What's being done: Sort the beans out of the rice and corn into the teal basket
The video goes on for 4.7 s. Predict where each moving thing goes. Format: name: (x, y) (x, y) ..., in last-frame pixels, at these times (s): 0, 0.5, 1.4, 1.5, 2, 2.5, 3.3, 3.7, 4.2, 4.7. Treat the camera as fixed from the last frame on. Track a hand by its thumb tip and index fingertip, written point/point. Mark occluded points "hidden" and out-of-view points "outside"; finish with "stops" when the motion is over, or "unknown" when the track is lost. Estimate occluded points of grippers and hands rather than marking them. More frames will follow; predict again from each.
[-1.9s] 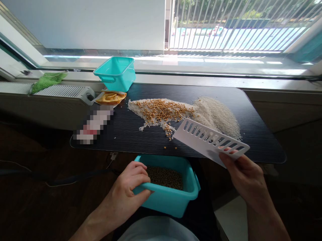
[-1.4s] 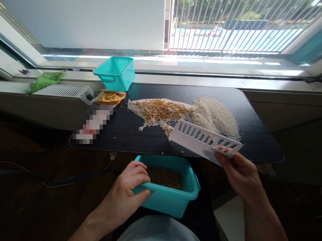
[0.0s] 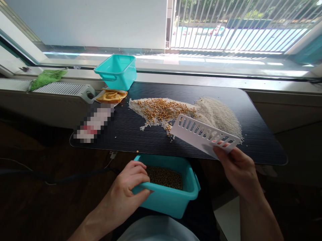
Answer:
white slotted plastic scraper: (204, 136) (200, 138) (164, 142) (145, 141) (183, 136) (198, 126) (194, 134) (201, 138) (165, 132) (153, 138)
teal basket with beans: (166, 185) (165, 185) (144, 177) (134, 174) (136, 178) (164, 187) (165, 186) (161, 185) (155, 182) (140, 177)
left hand: (145, 183)/(149, 190) (146, 183)/(149, 190) (128, 180)/(131, 185) (119, 179)/(121, 184) (122, 182)/(124, 188) (141, 188)/(146, 194) (144, 186)/(149, 192) (141, 183)/(145, 190) (136, 182)/(139, 187) (124, 177)/(125, 182)
right hand: (213, 146)/(212, 143) (209, 148)/(208, 145) (177, 152)/(172, 149) (159, 148)/(155, 150) (191, 149)/(189, 144) (205, 135)/(205, 131) (204, 146)/(202, 141) (209, 149)/(209, 145) (177, 140)/(173, 139) (168, 141)/(164, 141)

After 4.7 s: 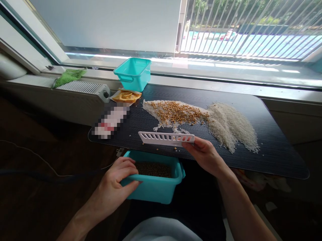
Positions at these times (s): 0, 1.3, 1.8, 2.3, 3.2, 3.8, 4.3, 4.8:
white slotted plastic scraper: (167, 139) (172, 144) (205, 144) (211, 145) (208, 153) (190, 153) (151, 144) (201, 137)
teal basket with beans: (152, 177) (157, 177) (167, 182) (167, 183) (168, 183) (160, 180) (144, 173) (158, 178)
left hand: (137, 175)/(139, 180) (144, 177)/(145, 184) (152, 182)/(154, 189) (153, 182)/(155, 189) (153, 181)/(155, 188) (147, 180)/(148, 187) (132, 174)/(134, 177) (145, 178)/(146, 185)
right hand: (182, 144)/(177, 143) (187, 154)/(181, 151) (216, 156)/(213, 150) (222, 159)/(220, 154) (220, 167)/(216, 161) (201, 162)/(193, 158) (165, 151)/(159, 148) (212, 150)/(208, 144)

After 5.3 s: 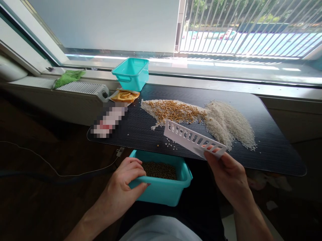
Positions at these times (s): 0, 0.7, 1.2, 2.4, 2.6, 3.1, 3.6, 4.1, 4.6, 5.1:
white slotted plastic scraper: (194, 140) (177, 155) (192, 131) (169, 158) (186, 161) (180, 149) (156, 141) (193, 141) (217, 132) (227, 126)
teal basket with beans: (158, 177) (160, 179) (165, 182) (157, 178) (158, 179) (172, 191) (151, 181) (159, 182) (165, 178) (166, 178)
left hand: (145, 176)/(146, 183) (148, 179)/(149, 185) (151, 181)/(152, 186) (145, 177)/(146, 182) (146, 179)/(147, 183) (159, 195)/(164, 198) (142, 184)/(145, 186) (148, 185)/(149, 185) (153, 180)/(153, 182) (154, 178)/(154, 180)
right hand: (205, 152)/(200, 145) (194, 167)/(185, 158) (203, 143)/(198, 136) (185, 163)/(178, 162) (201, 176)/(192, 167) (195, 166)/(187, 154) (172, 158)/(161, 146) (208, 161)/(197, 146) (229, 150)/(221, 138) (236, 140)/(231, 134)

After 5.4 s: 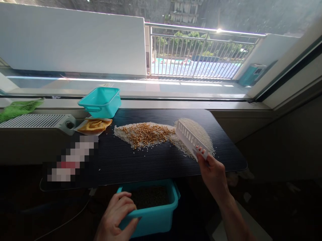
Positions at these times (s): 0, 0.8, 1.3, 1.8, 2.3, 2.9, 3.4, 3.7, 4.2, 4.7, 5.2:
white slotted plastic scraper: (191, 140) (198, 156) (195, 164) (166, 162) (187, 142) (183, 144) (186, 144) (179, 146) (170, 148) (142, 155) (146, 161)
teal basket with beans: (148, 207) (164, 212) (161, 213) (146, 209) (149, 209) (150, 208) (150, 208) (150, 208) (143, 206) (130, 207) (124, 207)
left hand: (136, 211)/(137, 214) (147, 212)/(149, 219) (144, 211)/(146, 219) (128, 213)/(131, 219) (133, 212)/(135, 219) (134, 211)/(136, 218) (135, 209)/(136, 218) (135, 210)/(137, 218) (127, 210)/(130, 218) (114, 213)/(117, 218) (109, 216)/(111, 220)
right hand: (198, 154)/(194, 147) (206, 170)/(203, 163) (207, 173)/(204, 166) (178, 166)/(175, 162) (195, 147)/(195, 146) (191, 148)/(190, 146) (193, 150)/(193, 147) (188, 150)/(187, 147) (180, 153)/(179, 149) (153, 158)/(151, 155) (158, 166)/(156, 163)

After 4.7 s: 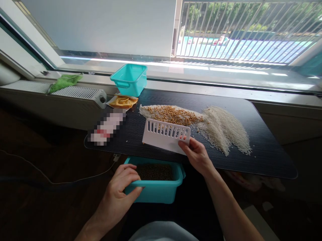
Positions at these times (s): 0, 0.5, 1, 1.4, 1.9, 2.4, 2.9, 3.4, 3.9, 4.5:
white slotted plastic scraper: (167, 137) (171, 143) (236, 145) (235, 145) (222, 152) (211, 162) (212, 181) (204, 192) (217, 185) (193, 119)
teal basket with beans: (152, 180) (147, 178) (177, 191) (176, 189) (174, 187) (176, 190) (188, 201) (192, 206) (191, 206) (173, 194)
left hand: (139, 180)/(141, 185) (134, 181)/(136, 185) (161, 189)/(163, 196) (157, 189)/(163, 191) (158, 183)/(159, 175) (162, 192)/(162, 197) (166, 199)/(171, 200) (168, 200)/(170, 195) (170, 211)/(167, 211) (156, 197)/(150, 202)
right hand: (178, 141)/(176, 139) (184, 150)/(181, 147) (242, 156)/(241, 152) (242, 155)/(242, 153) (233, 164)/(232, 159) (225, 174)/(220, 167) (229, 191)/(219, 185) (226, 200)/(217, 194) (235, 194)/(226, 183) (202, 129)/(198, 127)

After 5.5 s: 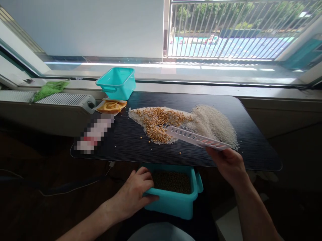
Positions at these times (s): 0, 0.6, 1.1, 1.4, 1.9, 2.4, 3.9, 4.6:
white slotted plastic scraper: (198, 139) (189, 156) (162, 150) (158, 161) (197, 139) (194, 147) (202, 142) (195, 143)
teal basket with beans: (171, 190) (162, 189) (144, 187) (143, 188) (160, 199) stops
left hand: (154, 194)/(149, 195) (145, 197)/(141, 204) (131, 197)/(122, 205) (131, 204)/(122, 208) (146, 211)/(136, 214) (149, 209)/(138, 212) (146, 207)/(137, 208) (147, 208)/(137, 208)
right hand: (206, 147)/(203, 142) (199, 166)/(193, 158) (174, 157)/(167, 153) (173, 164)/(167, 161) (206, 150)/(204, 143) (204, 156)/(201, 150) (209, 153)/(208, 147) (204, 154)/(202, 147)

